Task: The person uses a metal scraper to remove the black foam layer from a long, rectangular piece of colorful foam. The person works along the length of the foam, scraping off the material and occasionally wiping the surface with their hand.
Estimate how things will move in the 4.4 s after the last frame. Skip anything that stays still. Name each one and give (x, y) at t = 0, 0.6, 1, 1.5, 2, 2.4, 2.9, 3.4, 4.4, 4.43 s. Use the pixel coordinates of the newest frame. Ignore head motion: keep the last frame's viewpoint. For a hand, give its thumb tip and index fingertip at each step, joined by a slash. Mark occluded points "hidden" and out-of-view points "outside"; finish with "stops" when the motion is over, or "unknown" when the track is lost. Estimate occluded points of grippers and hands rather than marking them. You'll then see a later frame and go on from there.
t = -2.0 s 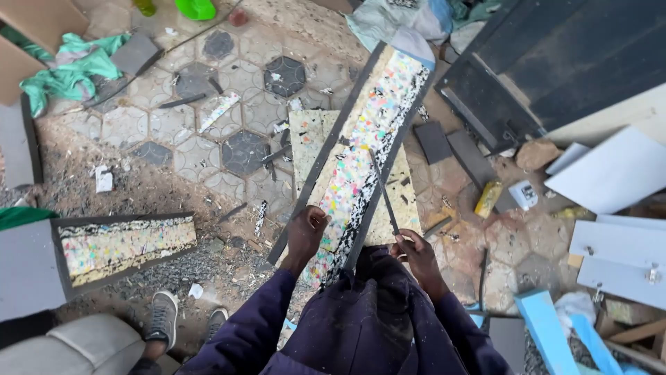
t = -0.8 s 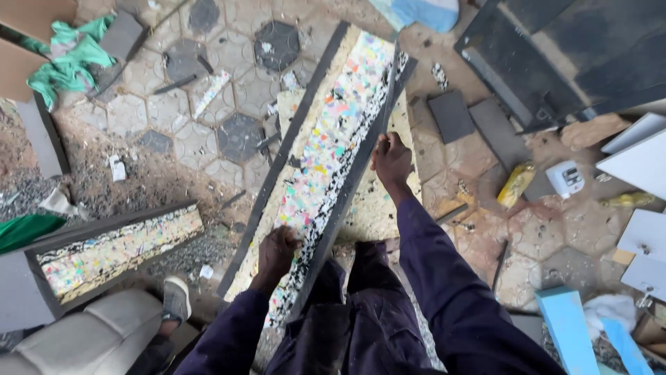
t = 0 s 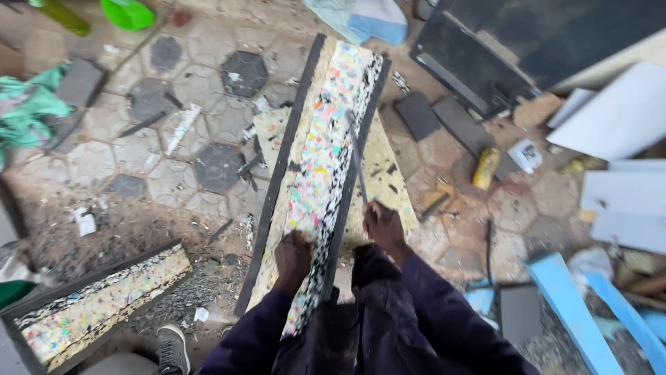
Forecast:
long thin metal scraper blade: (358, 161) (341, 225) (337, 256) (342, 246) (338, 238) (368, 210) (384, 181) (399, 227) hidden hidden
left hand: (311, 237)/(305, 241) (291, 251)/(287, 254) (260, 247)/(257, 250) (265, 253)/(263, 254) (277, 263)/(275, 263) (311, 232)/(307, 232) (322, 208)/(317, 210) (318, 236)/(313, 234) (273, 281)/(270, 277) (273, 282)/(269, 278)
right hand: (365, 208)/(363, 220) (343, 264)/(343, 271) (345, 316)/(339, 323) (341, 272)/(340, 274) (344, 286)/(337, 287) (364, 265)/(359, 263) (379, 223)/(375, 221) (376, 270)/(369, 273) (330, 310)/(332, 306) (335, 306)/(339, 302)

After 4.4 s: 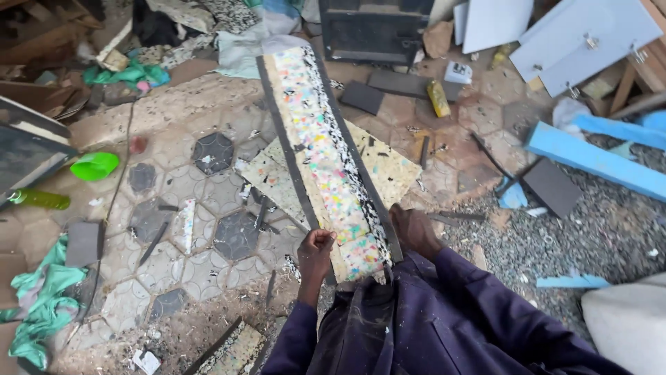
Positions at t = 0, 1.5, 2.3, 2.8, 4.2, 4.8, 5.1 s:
long thin metal scraper blade: hidden hidden (384, 150) (383, 151) (338, 84) (324, 91) (332, 121)
left hand: (334, 233)/(330, 236) (350, 236)/(347, 240) (347, 234)/(345, 235) (349, 232)/(348, 234) (329, 151)/(328, 152) (327, 154)/(323, 156) (327, 154)/(323, 157)
right hand: (392, 217)/(393, 214) (366, 143)/(349, 133) (397, 182)/(395, 186) (399, 189)/(393, 198) (346, 107)/(348, 108) (344, 128)/(344, 129) (354, 155)/(352, 161)

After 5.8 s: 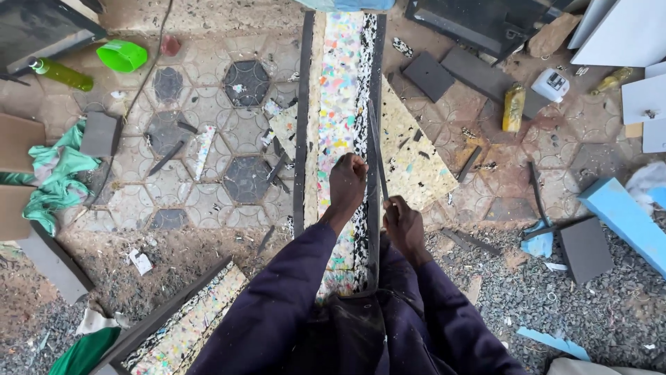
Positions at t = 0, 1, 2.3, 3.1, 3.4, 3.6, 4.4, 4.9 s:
long thin metal scraper blade: (378, 152) (378, 131) (384, 160) (367, 124) (378, 154) (360, 126) (385, 160) (389, 157)
left hand: (363, 164)/(360, 165) (357, 152)/(360, 158) (357, 151)/(363, 160) (362, 160)/(363, 158) (360, 154)/(361, 159) (354, 152)/(357, 155) (363, 154)/(365, 153) (370, 155)/(366, 151)
right hand: (388, 204)/(385, 210) (380, 182)/(380, 184) (396, 212)/(396, 216) (392, 173)/(389, 177) (402, 201)/(402, 204) (389, 170)/(389, 174) (411, 206)/(409, 208) (423, 201)/(421, 204)

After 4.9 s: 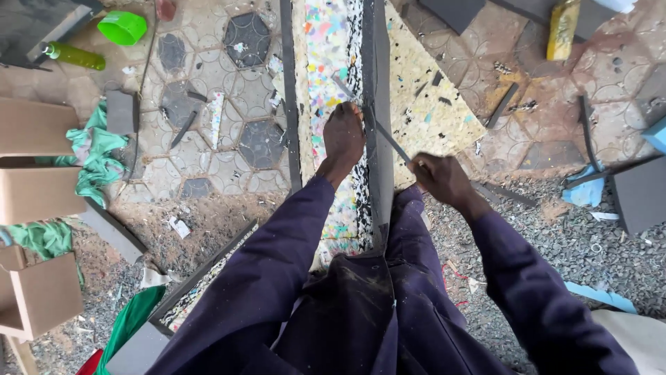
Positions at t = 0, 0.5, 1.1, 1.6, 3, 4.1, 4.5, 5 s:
long thin metal scraper blade: (373, 121) (375, 122) (361, 108) (383, 127) (386, 133) (362, 111) (372, 127) (373, 133)
small dark foam strip: hidden hidden hidden hidden hidden (333, 88) (337, 100) (343, 102)
left hand: (359, 117)/(355, 114) (361, 125)/(352, 111) (361, 115)/(356, 113) (360, 113)/(369, 104) (355, 114)/(355, 115) (352, 122)/(360, 115) (362, 132)/(365, 129) (364, 128)/(367, 120)
right hand: (412, 169)/(411, 172) (415, 166)/(416, 172) (404, 150)/(405, 154) (422, 162)/(421, 164) (424, 167)/(423, 168) (398, 150)/(398, 153) (404, 160)/(404, 161) (408, 162)/(407, 164)

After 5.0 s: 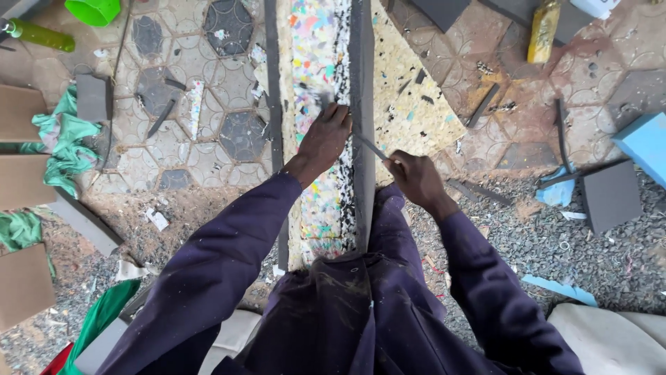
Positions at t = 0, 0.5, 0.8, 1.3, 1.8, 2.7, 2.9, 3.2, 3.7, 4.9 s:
long thin metal scraper blade: (354, 135) (357, 134) (349, 115) (352, 130) (350, 126) (351, 139) (354, 143) (348, 134) (357, 154) (359, 160)
small dark foam strip: (325, 102) (332, 109) (330, 108) (325, 105) (324, 103) (323, 106) (325, 109) (318, 107) (316, 109) (274, 131)
left hand: (346, 129)/(349, 121) (338, 121)/(325, 122) (330, 122)/(322, 117) (343, 134)/(346, 132) (343, 130)/(351, 124) (347, 138)/(341, 137) (345, 136)/(340, 141) (347, 135)/(350, 132) (347, 130)/(346, 136) (301, 158)/(294, 155)
right hand: (388, 166)/(387, 167) (397, 179)/(396, 181) (390, 165)/(389, 168) (388, 179)/(387, 180) (384, 175)/(383, 175) (378, 181)/(379, 185) (379, 190)/(381, 199) (374, 183)/(373, 190) (381, 205)/(381, 214) (394, 228)/(393, 231)

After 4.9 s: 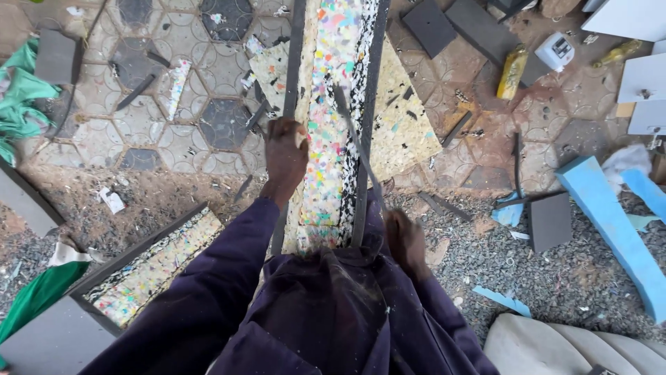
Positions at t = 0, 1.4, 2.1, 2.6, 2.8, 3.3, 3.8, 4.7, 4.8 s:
long thin metal scraper blade: (360, 151) (360, 149) (352, 142) (443, 155) (347, 180) (347, 173) (347, 166) (335, 156) (339, 166)
left hand: (306, 141)/(301, 136) (355, 139)/(347, 138) (352, 137)/(346, 136) (310, 129)/(295, 103) (301, 136)/(288, 112) (281, 139)/(276, 125) (348, 191)/(340, 190) (343, 192)/(339, 196) (342, 193)/(338, 196)
right hand: (387, 218)/(384, 221) (378, 215)/(377, 219) (363, 185)/(364, 192) (415, 202)/(403, 211) (374, 226)/(375, 224) (439, 254)/(433, 250) (362, 225)/(361, 230) (352, 213)/(352, 214) (357, 223)/(356, 222)

